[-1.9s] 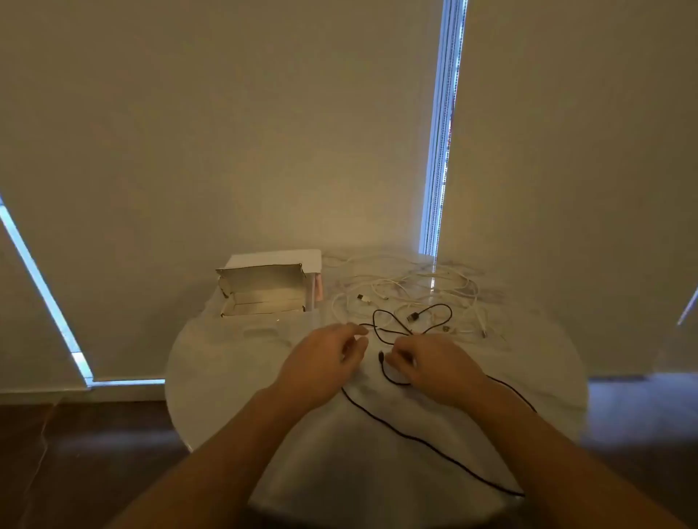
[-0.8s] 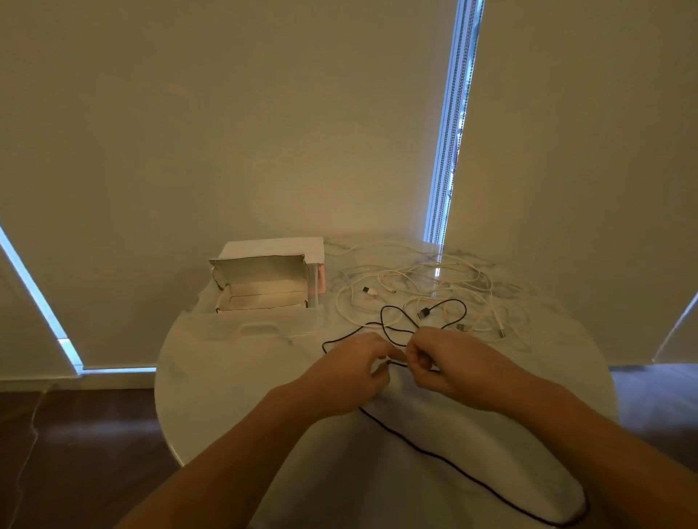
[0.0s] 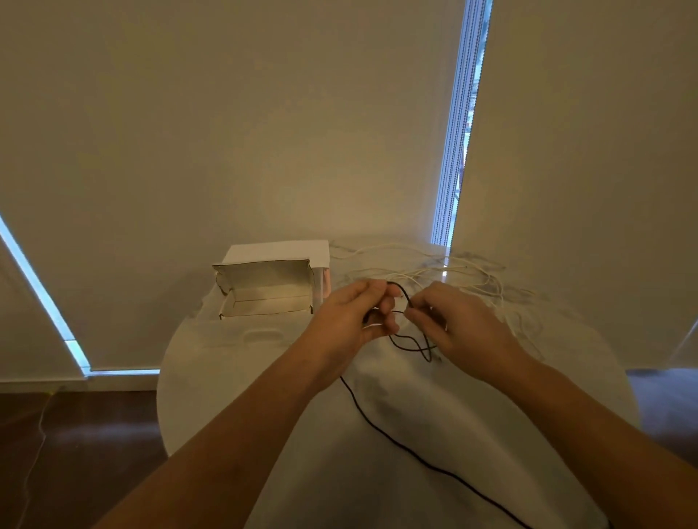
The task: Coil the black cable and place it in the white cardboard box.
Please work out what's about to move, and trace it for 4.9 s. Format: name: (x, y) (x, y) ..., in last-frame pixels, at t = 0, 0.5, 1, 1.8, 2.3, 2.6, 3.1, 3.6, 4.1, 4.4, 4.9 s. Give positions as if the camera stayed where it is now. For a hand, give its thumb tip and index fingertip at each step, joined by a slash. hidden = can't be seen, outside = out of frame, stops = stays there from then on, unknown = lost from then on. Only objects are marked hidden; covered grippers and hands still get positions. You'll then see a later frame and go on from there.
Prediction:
black USB cable: (420, 345) (390, 309) (373, 324) (402, 351) (399, 355) (392, 351) (362, 298) (401, 309) (387, 312) (370, 289) (360, 307)
left hand: (384, 283)/(403, 294) (356, 270)/(368, 255) (345, 271)/(358, 254) (362, 281)/(387, 272) (365, 280)/(382, 269) (364, 275)/(375, 266) (348, 266)/(365, 260) (380, 285)/(401, 282) (367, 285)/(386, 279) (350, 270)/(366, 261) (349, 275)/(365, 265)
right hand: (410, 312)/(413, 316) (398, 328)/(396, 337) (382, 337)/(372, 331) (390, 241)/(391, 248) (386, 283)/(384, 293) (378, 295)/(376, 299) (361, 301)/(360, 308) (409, 270)/(408, 273) (395, 282)/(388, 277) (379, 297)/(371, 288) (361, 316)/(360, 310)

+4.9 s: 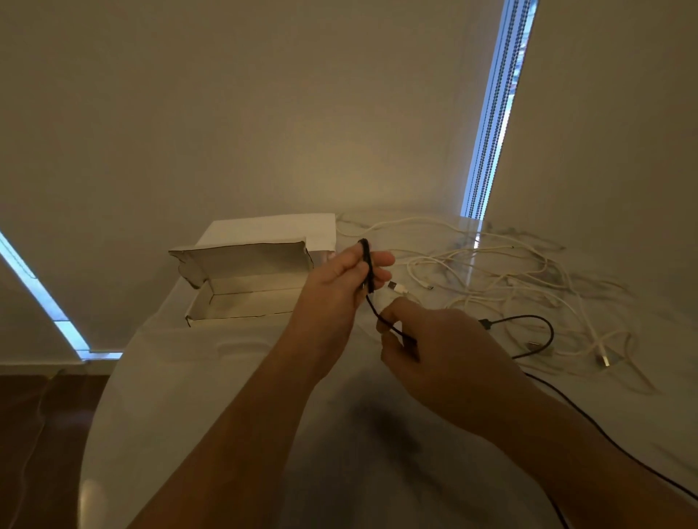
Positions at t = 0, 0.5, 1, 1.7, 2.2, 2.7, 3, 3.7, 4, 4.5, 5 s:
black USB cable: (377, 314) (382, 309) (383, 265) (357, 270) (364, 269) (388, 291) (406, 278) (397, 280) (365, 258) (351, 262) (380, 267)
left hand: (361, 265)/(384, 251) (377, 283)/(404, 305) (361, 265)/(395, 261) (344, 249)/(357, 234) (357, 259)/(386, 243) (389, 267)/(407, 298) (395, 273)/(419, 293) (382, 264)/(410, 267) (350, 247)/(373, 239) (342, 253)/(359, 238) (378, 271)/(393, 272)
right hand: (379, 332)/(376, 320) (402, 290)/(401, 297) (420, 231)/(408, 221) (374, 291)/(375, 309) (381, 280)/(372, 281) (405, 271)/(421, 268) (418, 268)/(423, 268) (421, 266)/(414, 267) (399, 292)/(392, 289) (381, 311)/(365, 296) (395, 302)/(387, 307)

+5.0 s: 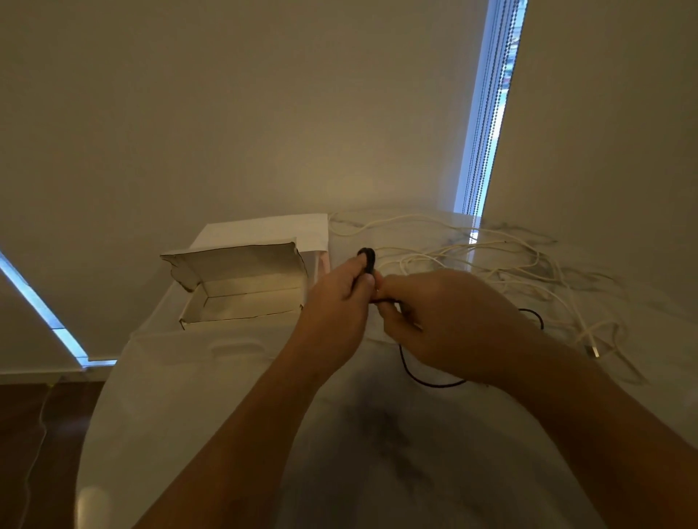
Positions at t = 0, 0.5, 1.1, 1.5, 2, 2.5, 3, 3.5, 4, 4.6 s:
black USB cable: (369, 266) (393, 270) (345, 251) (326, 257) (380, 287) (380, 278) (342, 255) (319, 257) (387, 278) (374, 275)
left hand: (367, 270)/(382, 270) (379, 266)/(404, 275) (330, 241)/(353, 229) (320, 247)/(336, 234) (374, 269)/(404, 287) (370, 260)/(398, 265) (326, 244)/(350, 233) (316, 251)/(332, 240) (379, 267)/(400, 288) (361, 254)/(390, 255)
right hand: (382, 300)/(375, 305) (431, 243)/(418, 231) (380, 291)/(374, 284) (335, 329)/(338, 321) (406, 255)/(412, 256) (421, 253)/(410, 253) (382, 298)/(371, 293) (346, 332)/(349, 339) (408, 259)/(409, 256) (415, 257)/(402, 254)

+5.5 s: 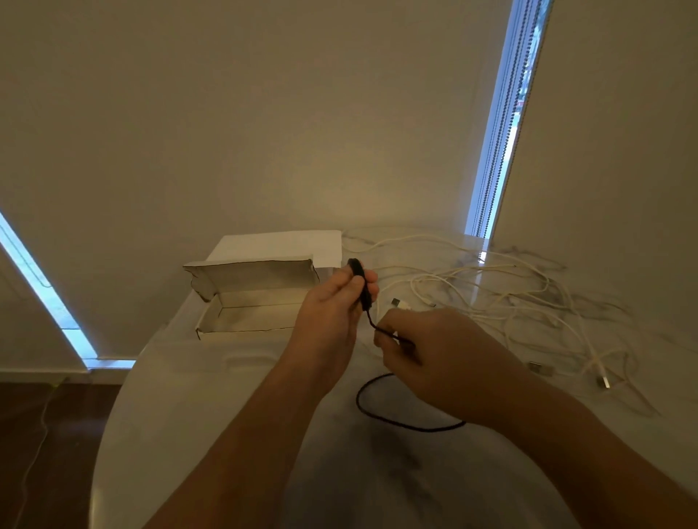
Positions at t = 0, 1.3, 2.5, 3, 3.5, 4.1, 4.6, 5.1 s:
black USB cable: (362, 287) (386, 296) (384, 295) (401, 313) (377, 290) (373, 284) (410, 301) (405, 300)
left hand: (360, 280)/(375, 271) (375, 275)/(403, 278) (383, 287)/(403, 289) (399, 305)/(414, 326) (367, 277)/(386, 279) (357, 272)/(380, 273) (392, 288)/(414, 293) (389, 288)/(411, 291)
right hand: (379, 337)/(384, 344) (426, 296)/(418, 294) (390, 314)/(387, 318) (420, 293)/(427, 296) (444, 283)/(440, 285) (458, 299)/(455, 298) (438, 283)/(433, 280) (421, 283)/(403, 293)

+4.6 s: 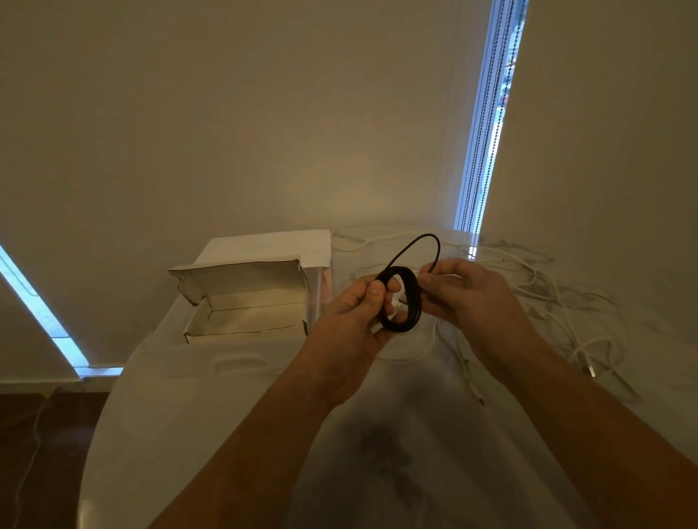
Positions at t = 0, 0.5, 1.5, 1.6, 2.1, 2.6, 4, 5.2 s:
black USB cable: (398, 297) (393, 296) (371, 290) (372, 292) (379, 292) (365, 274) (385, 290) (379, 271)
left hand: (379, 285)/(401, 288) (376, 285)/(398, 286) (353, 277)/(372, 289) (355, 277)/(370, 296) (362, 278)/(375, 285) (346, 269)/(363, 262) (364, 282)/(377, 275) (358, 274)/(370, 272)
right hand: (425, 278)/(421, 276) (408, 278)/(391, 289) (457, 263)/(450, 263) (471, 254)/(463, 255) (496, 248)/(489, 247) (423, 298)/(422, 298) (386, 309)/(385, 299) (397, 301)/(398, 299)

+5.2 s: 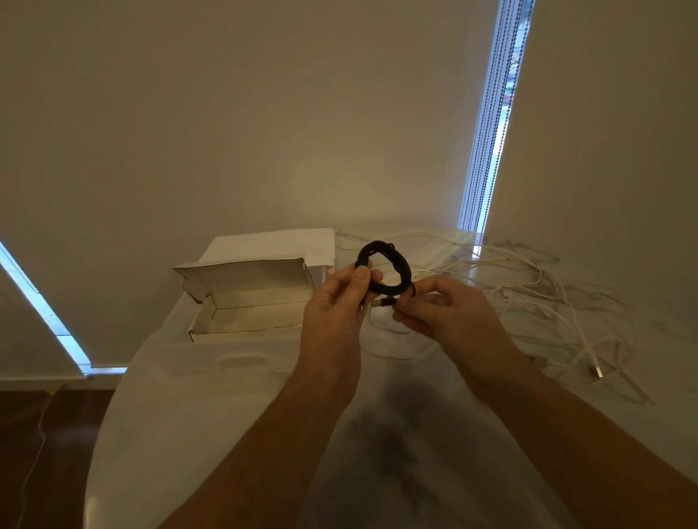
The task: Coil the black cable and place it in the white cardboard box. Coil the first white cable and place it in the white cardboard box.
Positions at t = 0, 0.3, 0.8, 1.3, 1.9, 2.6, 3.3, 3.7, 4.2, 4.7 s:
black USB cable: (384, 269) (386, 270) (382, 273) (383, 276) (374, 276) (260, 296) (278, 304) (277, 313) stops
left hand: (363, 272)/(375, 271) (365, 275)/(375, 270) (361, 275)/(370, 270) (362, 275)/(369, 262) (356, 271)/(347, 265) (243, 291)/(242, 294) (270, 303)/(267, 305) (271, 309)/(262, 313) (316, 265)/(315, 294) (397, 298)/(398, 316)
right hand: (402, 300)/(403, 298) (410, 291)/(404, 291) (398, 304)/(388, 299) (405, 291)/(397, 295) (399, 288)/(393, 289) (272, 296)/(287, 294) (285, 299)/(295, 298) (278, 291)/(286, 293) (379, 282)/(384, 303) (407, 313)/(425, 313)

